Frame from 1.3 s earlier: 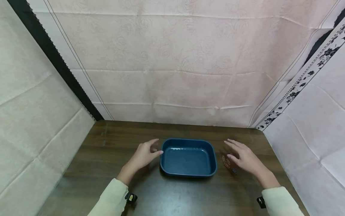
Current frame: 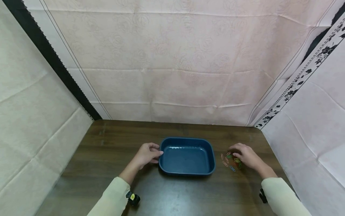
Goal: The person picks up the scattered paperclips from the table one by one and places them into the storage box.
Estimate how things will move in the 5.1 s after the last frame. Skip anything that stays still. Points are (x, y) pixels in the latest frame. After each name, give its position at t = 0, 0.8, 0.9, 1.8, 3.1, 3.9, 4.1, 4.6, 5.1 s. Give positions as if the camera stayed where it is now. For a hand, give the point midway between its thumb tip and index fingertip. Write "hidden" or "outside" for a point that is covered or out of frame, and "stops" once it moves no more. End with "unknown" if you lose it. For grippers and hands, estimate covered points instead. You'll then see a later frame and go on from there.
pink paperclip: (229, 154) (229, 154) (229, 154) (228, 153) (227, 154) (227, 154) (228, 154) (226, 152) (222, 149)
right hand: (230, 151) (228, 153) (228, 153) (228, 153) (227, 154) (227, 154) (227, 154) (227, 152) (222, 149)

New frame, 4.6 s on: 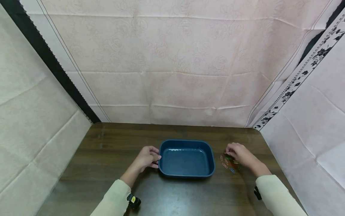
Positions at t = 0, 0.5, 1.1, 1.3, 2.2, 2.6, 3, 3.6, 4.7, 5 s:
pink paperclip: (225, 154) (221, 150) (211, 148) (208, 149) (193, 154) (187, 157) (181, 159) (175, 163) (170, 164) (169, 164)
right hand: (226, 153) (221, 150) (212, 149) (208, 149) (193, 154) (187, 157) (182, 159) (175, 163) (168, 164) (167, 164)

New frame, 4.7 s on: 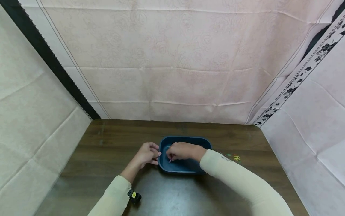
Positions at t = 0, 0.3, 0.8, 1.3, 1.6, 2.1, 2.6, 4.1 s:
right hand: (168, 161) (167, 161) (166, 162) (168, 160) (170, 159) (176, 156) (180, 155) (205, 147)

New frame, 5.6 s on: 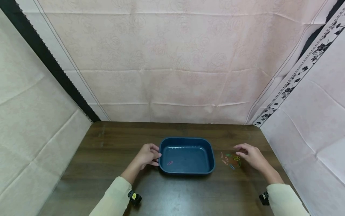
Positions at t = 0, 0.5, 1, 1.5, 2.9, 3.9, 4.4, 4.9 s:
red paperclip: (236, 154) (236, 154) (235, 154) (235, 154) (235, 154) (227, 150) (220, 149) (211, 149)
right hand: (234, 150) (235, 153) (234, 154) (234, 154) (234, 153) (226, 148) (219, 148) (210, 149)

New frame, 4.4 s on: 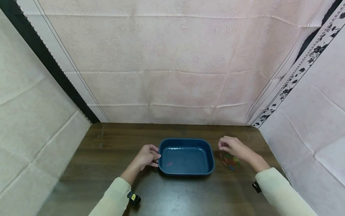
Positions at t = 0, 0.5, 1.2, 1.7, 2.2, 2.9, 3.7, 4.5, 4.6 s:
red paperclip: (219, 150) (210, 150) (200, 152) (193, 153) (186, 158) (180, 163) stops
right hand: (219, 149) (209, 149) (199, 151) (192, 153) (185, 157) (178, 162) (176, 165) stops

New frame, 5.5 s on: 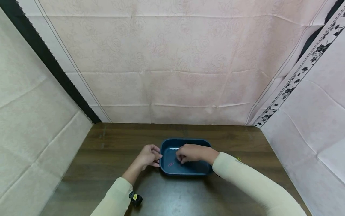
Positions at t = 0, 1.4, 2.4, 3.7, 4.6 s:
right hand: (179, 163) (198, 150) (218, 150) (236, 155) (236, 157)

